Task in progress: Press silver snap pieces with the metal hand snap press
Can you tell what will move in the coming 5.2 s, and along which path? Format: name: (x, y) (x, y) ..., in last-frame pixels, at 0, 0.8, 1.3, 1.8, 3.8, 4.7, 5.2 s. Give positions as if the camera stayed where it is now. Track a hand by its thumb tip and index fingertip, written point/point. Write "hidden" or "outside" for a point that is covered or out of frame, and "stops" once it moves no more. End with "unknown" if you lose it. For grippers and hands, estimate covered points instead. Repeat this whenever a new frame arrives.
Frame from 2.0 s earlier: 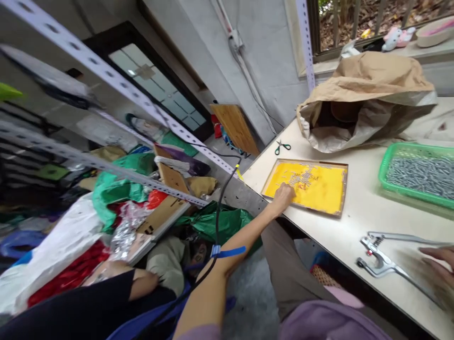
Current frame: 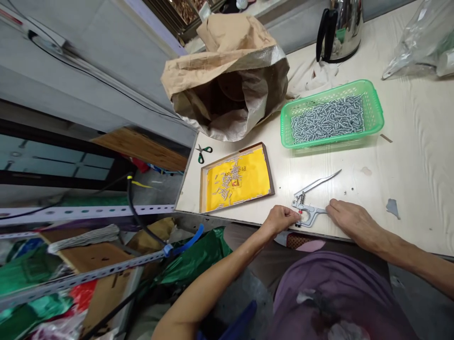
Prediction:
metal hand snap press: (312, 208) (312, 210) (329, 209) (324, 190) hidden (315, 194) (315, 194)
small silver snap piece: hidden hidden hidden hidden (265, 192) (301, 202) (302, 202)
left hand: (304, 216)/(296, 223) (306, 218)/(298, 226) (330, 213)/(327, 192) (330, 193)/(327, 187) (260, 195)/(263, 195) (304, 202)/(299, 206) (303, 203)/(301, 206)
right hand: (339, 215)/(329, 220) (329, 210)/(324, 189) unknown

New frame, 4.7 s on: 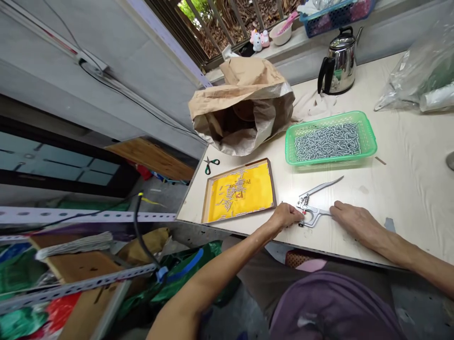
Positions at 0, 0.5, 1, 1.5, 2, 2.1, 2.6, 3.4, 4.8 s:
metal hand snap press: (316, 209) (315, 209) (315, 209) (329, 207) (331, 210) (327, 207) (306, 213) (311, 217) (316, 215)
left hand: (304, 217)/(300, 221) (304, 217)/(302, 221) (305, 217)/(299, 223) (331, 218)/(334, 197) (330, 214)/(330, 207) (332, 219)/(333, 204) (357, 244)/(350, 218) (243, 187)/(245, 192) (304, 226)/(304, 231)
right hand: (340, 213)/(335, 219) (331, 217)/(321, 184) (332, 212)/(320, 191) (334, 215)/(326, 191) (333, 213)/(334, 206) (336, 208)/(332, 196) (308, 214)/(309, 217) (326, 153)/(320, 149) (337, 217)/(334, 219)

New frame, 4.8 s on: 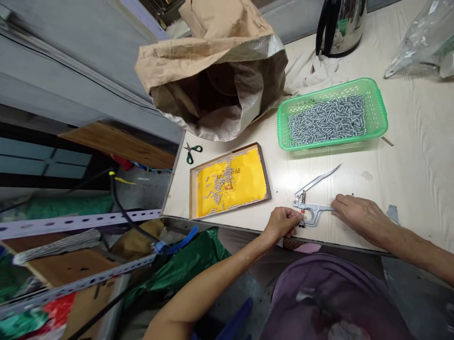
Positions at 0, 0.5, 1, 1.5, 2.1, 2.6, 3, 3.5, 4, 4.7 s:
metal hand snap press: (314, 205) (315, 205) (325, 199) (330, 199) (313, 202) (303, 216) (314, 208) (315, 202) stops
small silver snap piece: hidden hidden hidden hidden hidden hidden hidden hidden (297, 203) (302, 212)
left hand: (301, 216)/(302, 221) (302, 215)/(302, 221) (326, 210)/(325, 191) (330, 201)/(329, 192) (362, 234)/(355, 209) (262, 201)/(267, 201) (231, 180)/(234, 184) (292, 204)/(293, 205) (294, 206)/(296, 207) (303, 211)/(300, 217)
right hand: (338, 207)/(334, 208) (329, 206)/(324, 179) (333, 205)/(330, 188) (334, 199)/(336, 199) (322, 178)/(321, 180) (289, 194)/(283, 198) (341, 174)/(328, 164) (330, 207)/(332, 212) (335, 205)/(333, 213) (340, 209)/(330, 213)

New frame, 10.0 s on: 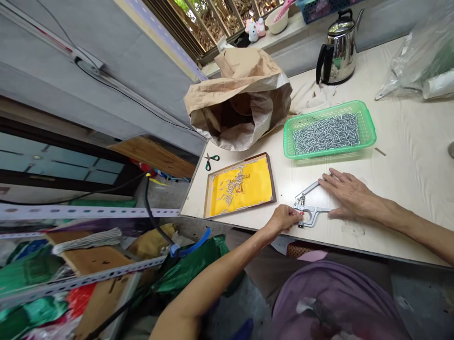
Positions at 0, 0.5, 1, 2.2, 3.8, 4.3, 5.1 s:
metal hand snap press: (313, 207) (312, 206) (322, 201) (311, 207) (319, 210) (317, 210) (314, 210)
left hand: (303, 217)/(300, 223) (302, 215)/(298, 223) (325, 210)/(324, 190) (358, 243)/(348, 214) (221, 193)/(225, 197) (226, 192)/(230, 194) (301, 217)/(300, 220)
right hand: (326, 210)/(318, 182) (328, 207)/(324, 192) (329, 207)/(323, 191) (328, 177)/(330, 179) unknown

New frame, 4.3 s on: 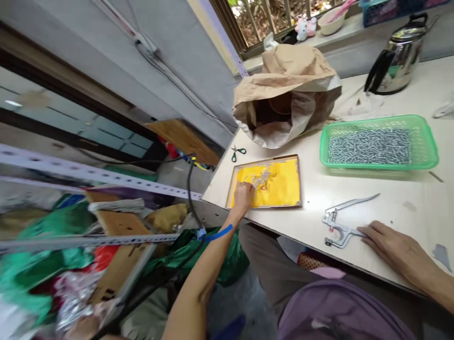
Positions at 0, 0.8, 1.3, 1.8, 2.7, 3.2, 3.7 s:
metal hand snap press: (344, 225) (340, 225) (339, 226) (338, 228) (341, 227) (352, 227) (352, 221)
left hand: (250, 188)/(253, 191) (330, 231)/(325, 233) (331, 236)/(324, 242) (332, 241)/(325, 245) (345, 238)/(341, 223) (360, 236)/(359, 225) (362, 236)/(363, 217)

